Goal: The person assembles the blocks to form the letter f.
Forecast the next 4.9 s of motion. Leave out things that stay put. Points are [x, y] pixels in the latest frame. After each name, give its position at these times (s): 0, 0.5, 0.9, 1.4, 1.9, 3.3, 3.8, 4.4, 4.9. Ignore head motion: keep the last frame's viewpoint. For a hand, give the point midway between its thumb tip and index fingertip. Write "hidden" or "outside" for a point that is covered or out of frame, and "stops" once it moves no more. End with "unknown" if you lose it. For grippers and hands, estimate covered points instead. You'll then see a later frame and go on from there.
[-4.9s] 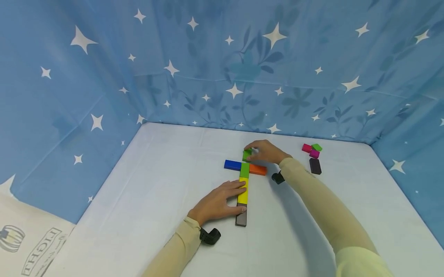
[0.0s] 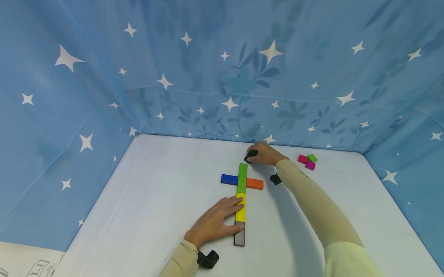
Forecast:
magenta square block: [310, 165] [310, 165] [310, 165] [310, 165] [310, 165] [310, 164] [307, 164] [292, 156] [272, 155]
right hand: [250, 157] [248, 159] [248, 160] [249, 160] [253, 154] [314, 166] [311, 166] [295, 158] [274, 157]

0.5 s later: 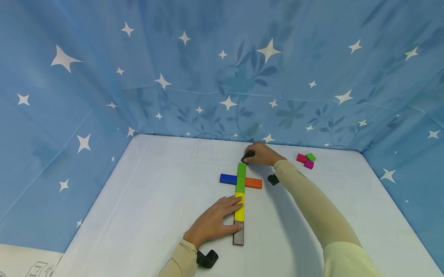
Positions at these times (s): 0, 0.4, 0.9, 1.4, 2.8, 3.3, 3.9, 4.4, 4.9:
magenta square block: [309, 164] [309, 164] [309, 164] [309, 164] [309, 163] [305, 163] [290, 155] [270, 154] [260, 154]
right hand: [247, 159] [247, 159] [247, 159] [252, 154] [312, 165] [310, 165] [294, 158] [273, 156] [263, 156]

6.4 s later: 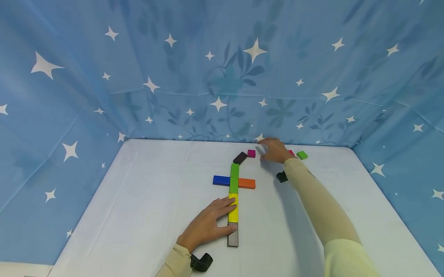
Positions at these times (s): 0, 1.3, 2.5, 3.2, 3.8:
red square block: [291, 153] [291, 159] [264, 156] [261, 156] [259, 155]
right hand: [262, 151] [296, 162] [267, 160] [264, 160] [263, 158]

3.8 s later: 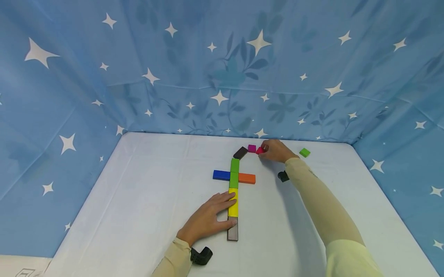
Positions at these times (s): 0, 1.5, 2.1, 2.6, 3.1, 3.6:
green square block: [305, 152] hidden [306, 160] [285, 157] [273, 156] [269, 155]
right hand: [264, 154] [292, 152] [309, 161] [289, 159] [276, 160] [273, 160]

